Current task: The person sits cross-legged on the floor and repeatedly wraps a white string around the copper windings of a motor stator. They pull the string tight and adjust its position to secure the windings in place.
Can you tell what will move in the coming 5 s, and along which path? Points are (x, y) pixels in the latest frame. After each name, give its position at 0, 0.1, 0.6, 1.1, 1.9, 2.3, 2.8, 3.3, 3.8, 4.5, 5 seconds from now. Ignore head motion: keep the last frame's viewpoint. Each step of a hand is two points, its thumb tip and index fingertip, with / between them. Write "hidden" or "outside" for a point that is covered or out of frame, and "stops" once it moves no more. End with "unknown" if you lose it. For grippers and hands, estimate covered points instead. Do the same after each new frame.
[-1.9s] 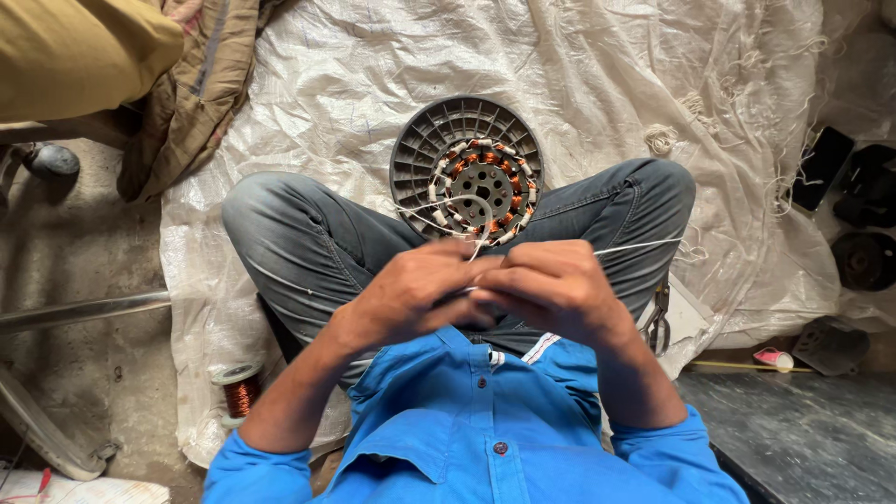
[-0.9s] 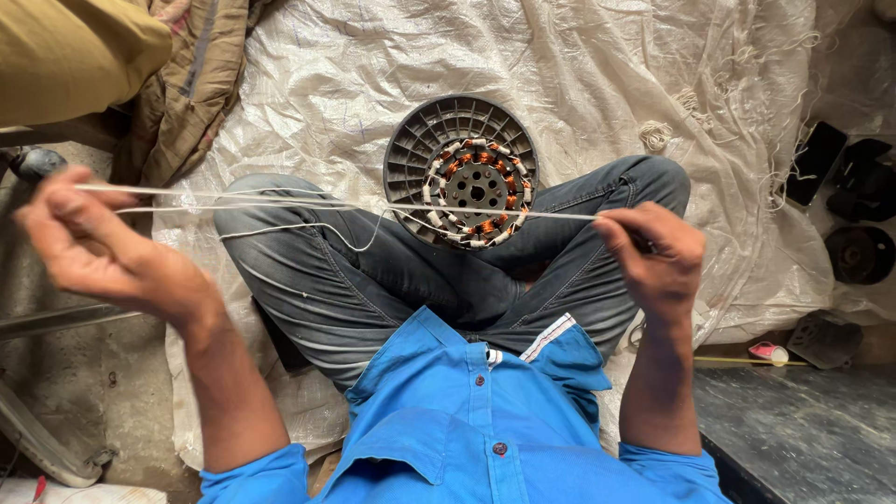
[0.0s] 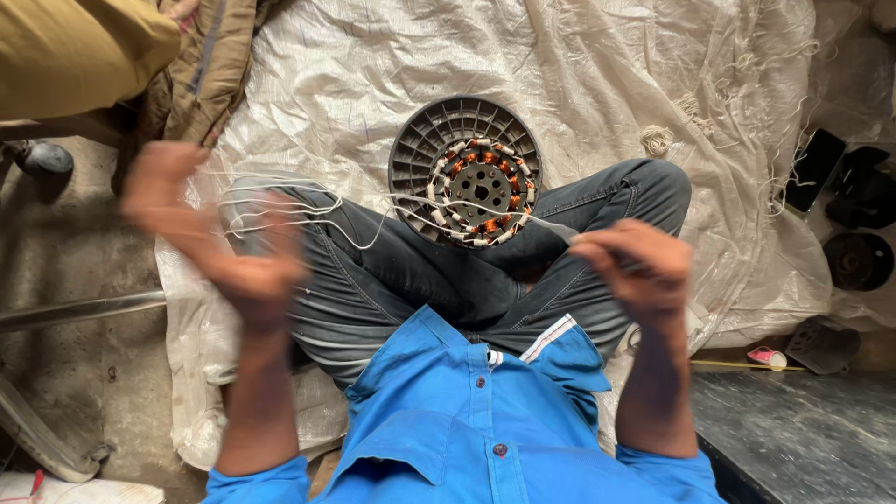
white string: (357, 210) (407, 207) (351, 222) (348, 246) (343, 244) (347, 252) (346, 253) (349, 245) (347, 239) (341, 228) (333, 232)
left hand: (270, 206)/(231, 181) (415, 273)/(412, 244) (166, 197)/(175, 191) (491, 322)/(496, 290) (482, 319)/(500, 343) (508, 360)/(506, 348) (474, 324)/(473, 309) (478, 306)/(484, 298) (463, 282)/(463, 270) (463, 277)/(461, 263) (482, 265)/(476, 251)
right hand: (571, 251)/(578, 241) (525, 282)/(532, 269) (592, 245)/(598, 236) (512, 312)/(517, 294) (504, 304)/(504, 278) (616, 283)/(601, 267) (505, 323)/(500, 311) (539, 289)/(544, 281) (526, 224)/(533, 220) (527, 207)/(529, 201) (502, 204)/(504, 195)

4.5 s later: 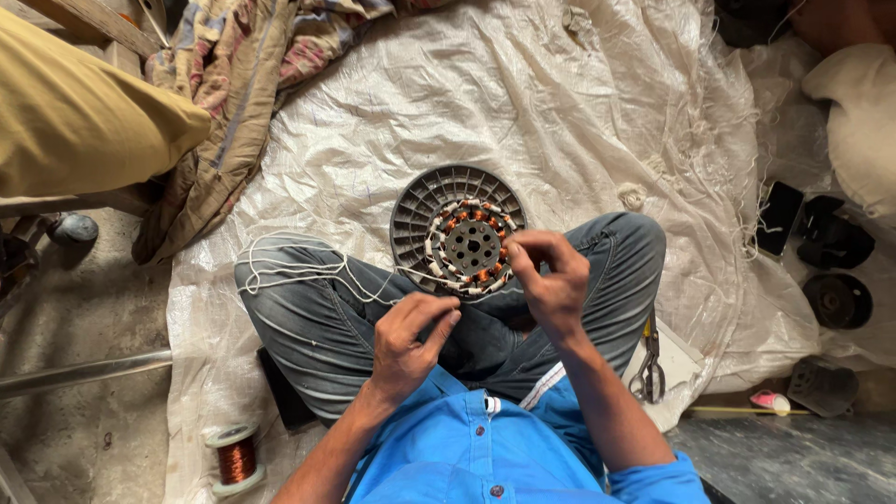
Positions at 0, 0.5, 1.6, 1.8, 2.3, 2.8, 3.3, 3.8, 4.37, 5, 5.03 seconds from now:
white string: (343, 273) (336, 277) (379, 317) (430, 319) (440, 288) (503, 284) (486, 290) (467, 293) (482, 286) (489, 282) (489, 282)
left hand: (457, 315)/(454, 301) (474, 303)/(468, 290) (476, 405)/(479, 401) (443, 344)/(459, 343) (461, 313)/(467, 313) (430, 307)/(423, 300) (446, 307)/(444, 300) (463, 310)/(460, 304) (454, 306)/(448, 302) stops
right hand: (512, 249)/(513, 244) (489, 248)/(491, 240) (498, 368)/(482, 351) (626, 337)/(607, 317) (526, 306)/(539, 270) (820, 266)/(832, 266) (624, 306)/(612, 306) (527, 317)/(527, 289) (665, 269)/(673, 249) (711, 265)/(725, 243) (673, 264)/(685, 242)

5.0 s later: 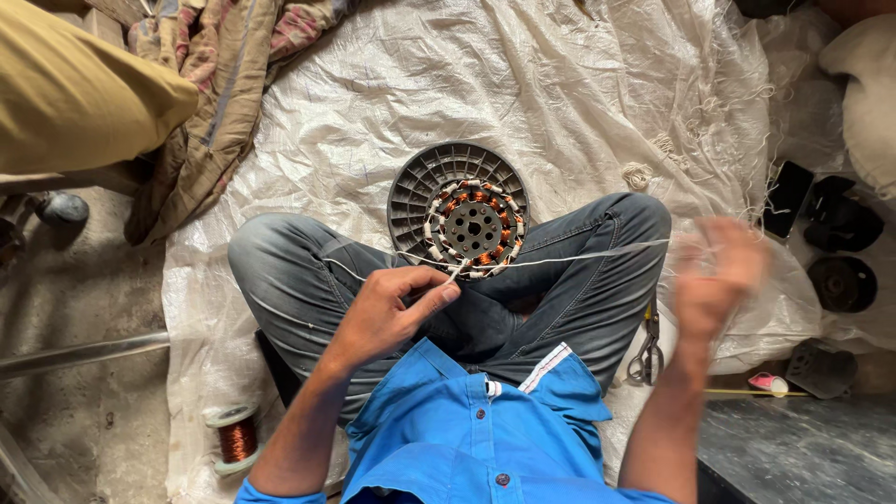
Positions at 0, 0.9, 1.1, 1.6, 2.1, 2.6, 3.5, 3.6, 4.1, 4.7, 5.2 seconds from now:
white string: (490, 266) (513, 275) (525, 280) (529, 263) (567, 254) (579, 252) (566, 258) (567, 255) (571, 261) (567, 256) (580, 251)
left hand: (454, 294)/(453, 287) (458, 296)/(467, 291) (453, 302)/(464, 279) (451, 278)/(469, 255) (450, 276)/(467, 259) (467, 247)/(482, 233) (410, 235)/(420, 215) (411, 240)/(420, 217) (410, 260)/(432, 241) (473, 279)/(467, 256) (472, 282)/(470, 262)
right hand: (682, 246)/(695, 223) (524, 302)/(535, 257) (602, 295)/(594, 295) (573, 260)/(580, 250) (477, 276)/(468, 257) (470, 287)/(467, 269) (467, 279)/(472, 272) (468, 283)/(474, 276) (476, 296)/(480, 290) (478, 302)/(484, 291) (478, 248)/(483, 239)

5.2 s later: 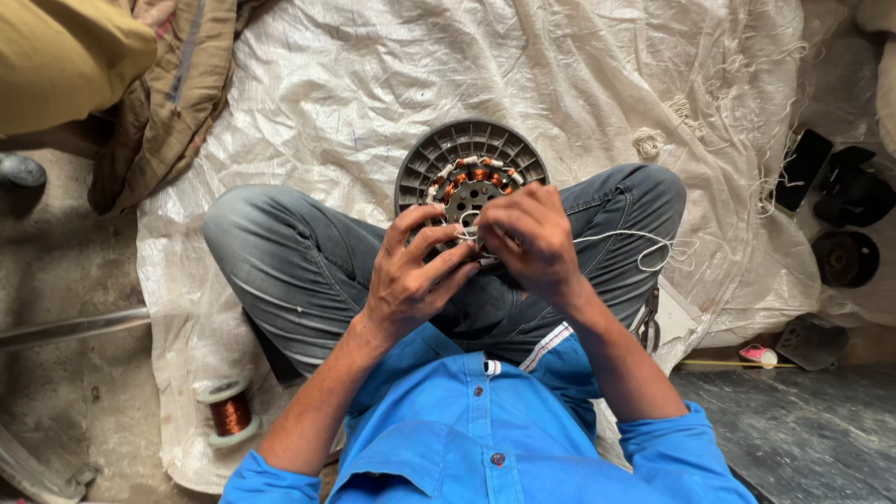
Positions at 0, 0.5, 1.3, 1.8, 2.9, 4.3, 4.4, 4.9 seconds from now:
white string: (588, 238) (586, 239) (582, 243) (590, 244) (625, 231) (603, 245) (590, 264) (561, 288)
left hand: (471, 267)/(470, 246) (472, 269)/(471, 244) (466, 266)/(469, 244) (466, 269)/(468, 248) (486, 261)/(480, 231) (466, 285)/(463, 260) (465, 283)/(462, 257) (464, 277)/(464, 250)
right hand: (479, 231)/(485, 222) (474, 218)/(482, 209) (502, 259)/(503, 252) (474, 226)/(478, 217) (522, 262)/(558, 203) (511, 282)/(520, 274) (505, 293)/(512, 287) (480, 316)/(475, 314)

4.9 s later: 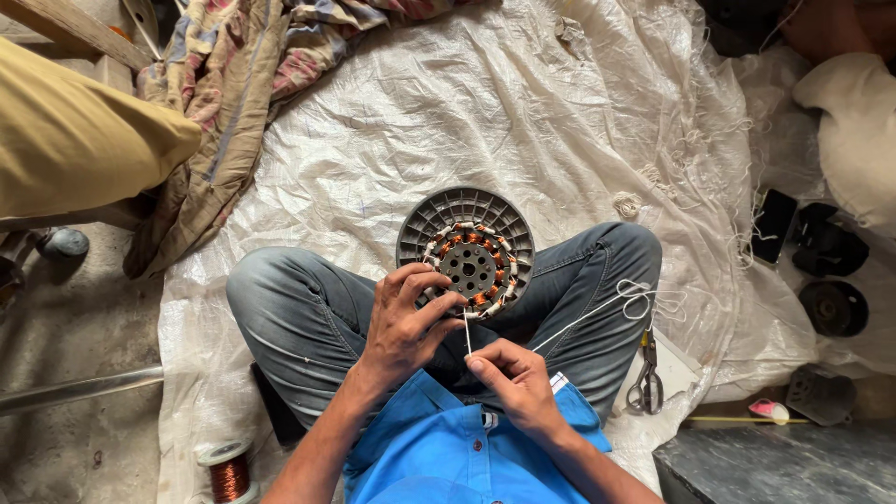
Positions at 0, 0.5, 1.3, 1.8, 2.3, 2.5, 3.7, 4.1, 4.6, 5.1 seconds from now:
white string: (553, 337) (555, 343) (554, 351) (465, 285) (415, 322) (351, 286) (333, 290) (348, 284) (362, 288) (323, 295)
left hand: (460, 326)/(460, 301) (458, 339)/(469, 318) (475, 395)/(472, 344) (290, 316)/(300, 308) (412, 358)/(419, 349) (143, 274)/(145, 268) (456, 340)/(458, 318) (321, 262)/(310, 251) (286, 293)/(298, 280) (468, 359)/(470, 325)
right hand: (477, 366)/(473, 365) (465, 386)/(462, 376) (467, 394)/(470, 381) (659, 254)/(659, 251) (482, 349)/(487, 339) (556, 295)/(560, 286) (483, 337)/(488, 327) (533, 296)/(535, 289) (550, 307)/(555, 296) (491, 350)/(493, 336)

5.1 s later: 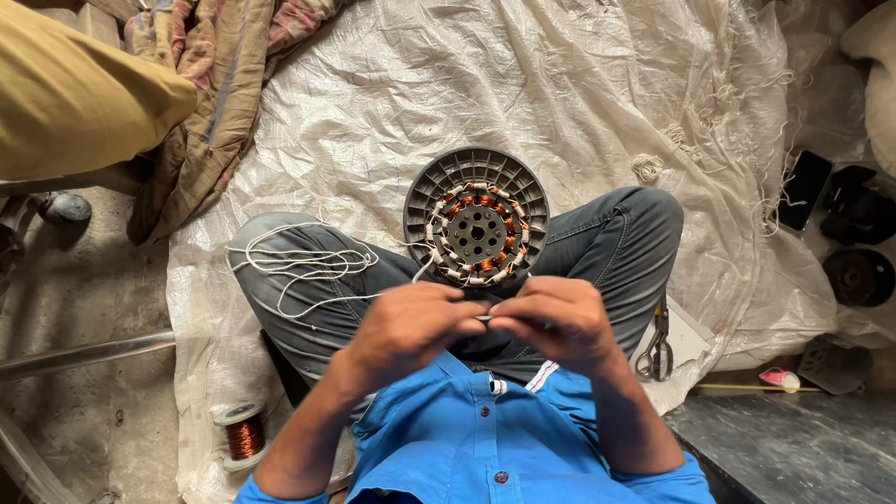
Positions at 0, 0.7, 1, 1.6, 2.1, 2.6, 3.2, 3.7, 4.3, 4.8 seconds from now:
white string: (322, 266) (330, 269) (325, 268) (323, 265) (320, 262) (316, 260) (316, 258) (316, 262) (323, 261) (350, 276)
left hand: (476, 333)/(478, 298) (468, 429)/(460, 420) (485, 402)/(468, 387) (478, 319)/(471, 314) (469, 287)/(464, 285) (465, 289)/(455, 280) (454, 270)/(441, 262) (466, 283)/(469, 269) (484, 307)/(480, 294) (481, 391)/(485, 387)
right hand: (499, 323)/(502, 309) (544, 279)/(542, 264) (574, 273)/(576, 259) (495, 308)/(499, 291) (517, 281)/(519, 270) (504, 250)/(506, 242) (490, 241)/(490, 228) (483, 244)/(482, 231) (415, 437)/(406, 416) (492, 341)/(484, 317)

